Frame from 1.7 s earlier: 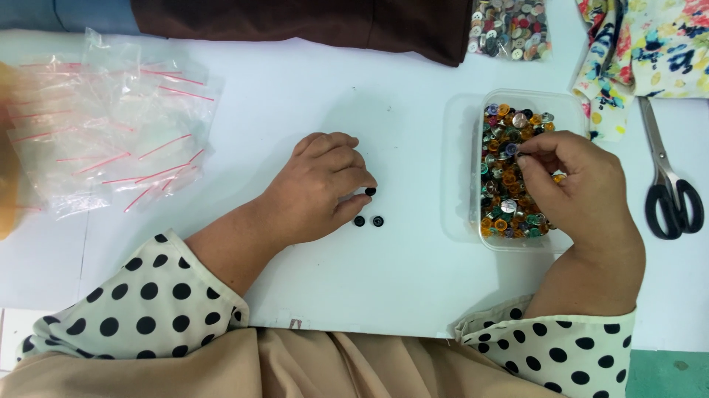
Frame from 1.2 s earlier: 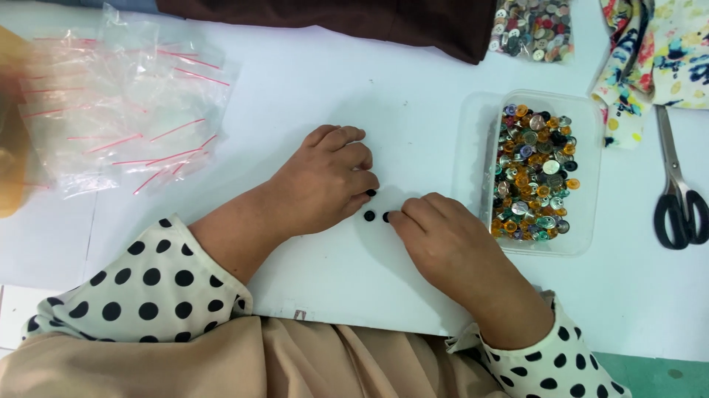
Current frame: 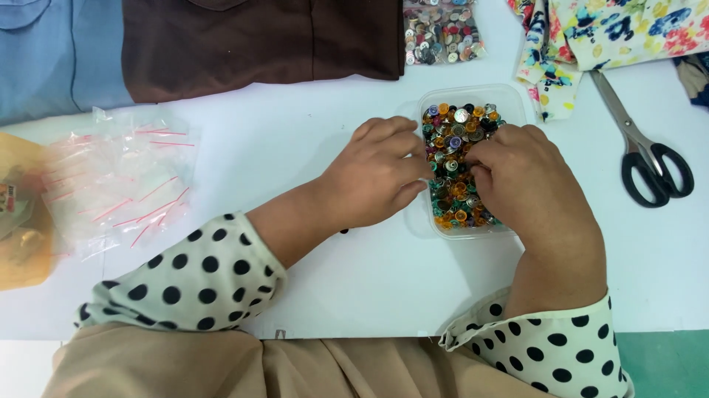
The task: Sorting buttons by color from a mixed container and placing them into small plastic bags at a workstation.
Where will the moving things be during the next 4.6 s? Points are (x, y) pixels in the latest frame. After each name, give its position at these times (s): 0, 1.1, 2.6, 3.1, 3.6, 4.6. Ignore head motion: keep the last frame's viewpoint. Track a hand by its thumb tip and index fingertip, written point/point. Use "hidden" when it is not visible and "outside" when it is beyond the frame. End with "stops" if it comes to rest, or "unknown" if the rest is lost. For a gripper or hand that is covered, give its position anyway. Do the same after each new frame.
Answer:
black button: hidden (336, 190) (319, 207) stops
left hand: (423, 182)/(429, 178) (331, 193)/(333, 186) (443, 120)/(444, 126) (476, 113)/(481, 116) (484, 108)/(473, 109) (315, 200)/(316, 192)
right hand: (480, 166)/(469, 160) (369, 186)/(368, 190) (511, 124)/(506, 108) (500, 125)/(505, 120) (495, 122)/(500, 109) (341, 202)/(333, 193)

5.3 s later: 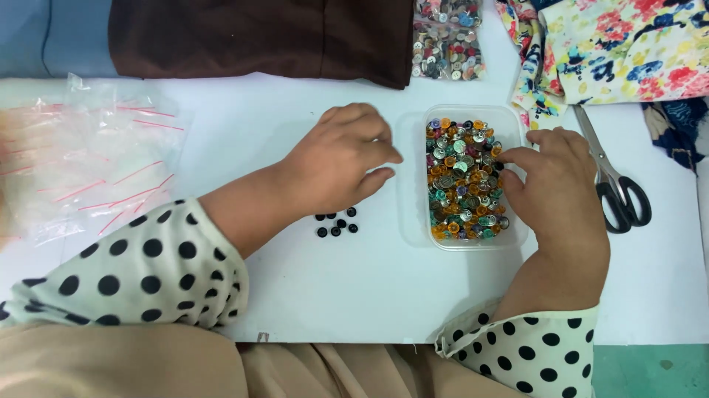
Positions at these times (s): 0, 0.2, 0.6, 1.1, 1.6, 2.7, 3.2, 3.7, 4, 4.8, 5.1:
left hand: (388, 174)/(396, 160) (438, 136)/(440, 148) (433, 147)/(443, 144) (441, 141)/(453, 151) (298, 195)/(299, 202) (297, 224)/(322, 187) (303, 241)/(322, 200) (312, 248)/(333, 203) (335, 249)/(340, 207) (307, 239)/(312, 197) (312, 238)/(313, 202)
right hand: (510, 172)/(504, 156) (507, 169)/(506, 154) (510, 169)/(503, 155) (512, 150)/(513, 137) (350, 208)/(341, 208) (347, 184)/(330, 172) (344, 201)/(327, 188) (357, 209)/(341, 189) (351, 211)/(334, 185) (333, 232)/(327, 192) (329, 235)/(324, 195)

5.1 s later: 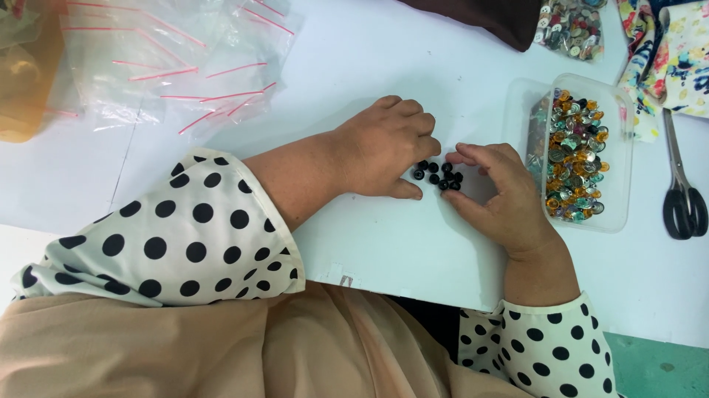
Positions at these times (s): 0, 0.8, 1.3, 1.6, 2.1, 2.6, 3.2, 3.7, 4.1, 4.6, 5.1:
small clear zip bag: hidden hidden hidden hidden (173, 75) (304, 80) (499, 99) (470, 119) (471, 121) (467, 122) (463, 121)
left hand: (414, 191)/(424, 153) (394, 96)/(392, 68) (191, 293)/(192, 251) (188, 218)/(170, 167) (199, 205)/(181, 150) (268, 232)/(251, 171) (462, 138)/(514, 48) (464, 135)/(508, 75) (454, 144)/(499, 76) stops
right hand: (441, 190)/(458, 144) (458, 178)/(470, 146) (418, 185)/(426, 171) (254, 150)/(248, 131) (177, 86)/(173, 70) (365, 112)/(352, 106) (494, 110)/(494, 100) (463, 120)/(466, 124) (491, 116)/(476, 114) (477, 119)/(470, 121) (462, 129)/(457, 128)

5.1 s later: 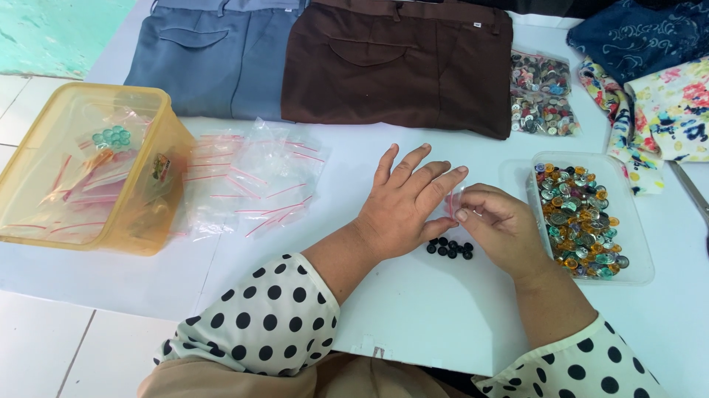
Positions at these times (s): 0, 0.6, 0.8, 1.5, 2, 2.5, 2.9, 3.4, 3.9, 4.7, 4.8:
small clear zip bag: (453, 203) (453, 207) (452, 205) (459, 202) (438, 184) (406, 158) (430, 191) (441, 208) (419, 177) (440, 206) (413, 168)
left hand: (454, 220)/(465, 170) (453, 223)/(466, 176) (454, 220)/(465, 176) (456, 221)/(467, 182) (442, 199)/(442, 156) (426, 175)/(408, 129) (445, 215)/(441, 166) (454, 233)/(458, 181) (435, 200)/(429, 151) (452, 232)/(458, 181) (433, 188)/(422, 143)
right hand: (453, 210)/(449, 209) (454, 209)/(458, 213) (464, 201)/(463, 206) (453, 205)/(459, 207) (466, 197)/(463, 190) (465, 258)/(461, 241) (471, 226)/(468, 213) (471, 205)/(473, 191) (463, 253)/(444, 241) (472, 209)/(473, 194) (473, 211)/(471, 202)

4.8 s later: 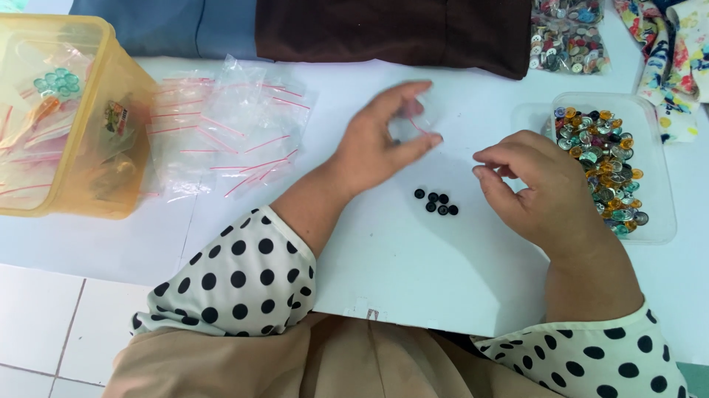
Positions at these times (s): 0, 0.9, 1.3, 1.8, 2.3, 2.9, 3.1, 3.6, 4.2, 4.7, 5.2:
small clear zip bag: (412, 118) (421, 123) (425, 133) (427, 136) (424, 136) (404, 104) (419, 123) (434, 146) (363, 91) (376, 57) (366, 132)
black button: (419, 193) (419, 193) (419, 193) (419, 193) (419, 193) (419, 193) (419, 193) (419, 193) (419, 193) (527, 73) (492, 97)
left hand: (435, 142)/(424, 87) (440, 149)/(429, 92) (439, 158)/(434, 101) (447, 164)/(446, 102) (442, 164)/(441, 103) (426, 129)/(409, 67) (439, 145)/(429, 88) (448, 171)/(451, 113) (379, 84)/(366, 47) (378, 48)/outside (375, 181)/(450, 90)
right hand: (481, 169)/(479, 159) (453, 199)/(446, 190) (460, 183)/(456, 164) (475, 165)/(482, 146) (462, 182)/(457, 171) (442, 204)/(439, 182) (427, 210)/(428, 189) (472, 162)/(473, 153) (419, 208)/(414, 183) (531, 78)/(533, 57) (485, 111)/(487, 106)

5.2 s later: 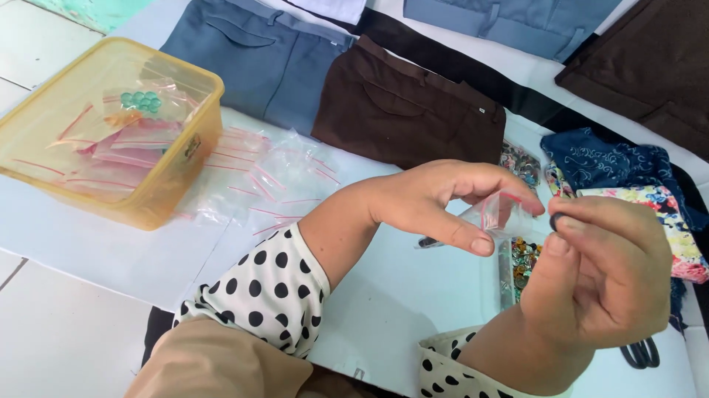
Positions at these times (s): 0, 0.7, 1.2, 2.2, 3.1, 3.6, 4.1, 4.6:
small clear zip bag: (482, 219) (460, 157) (559, 141) (564, 125) (571, 121) (566, 123) (564, 128) (545, 151)
left hand: (491, 249)/(536, 211) (456, 116)/(526, 127) (515, 184)/(530, 153) (521, 159)/(527, 158) (510, 170)/(529, 142) (506, 167)/(517, 141) (512, 165)/(517, 156) (510, 161)/(515, 162)
right hand: (566, 228)/(567, 226) (474, 204)/(469, 188) (505, 180)/(523, 160) (539, 174)/(543, 162) (552, 168)/(576, 149) (537, 169)/(562, 145) (544, 167)/(561, 149) (542, 164)/(555, 153)

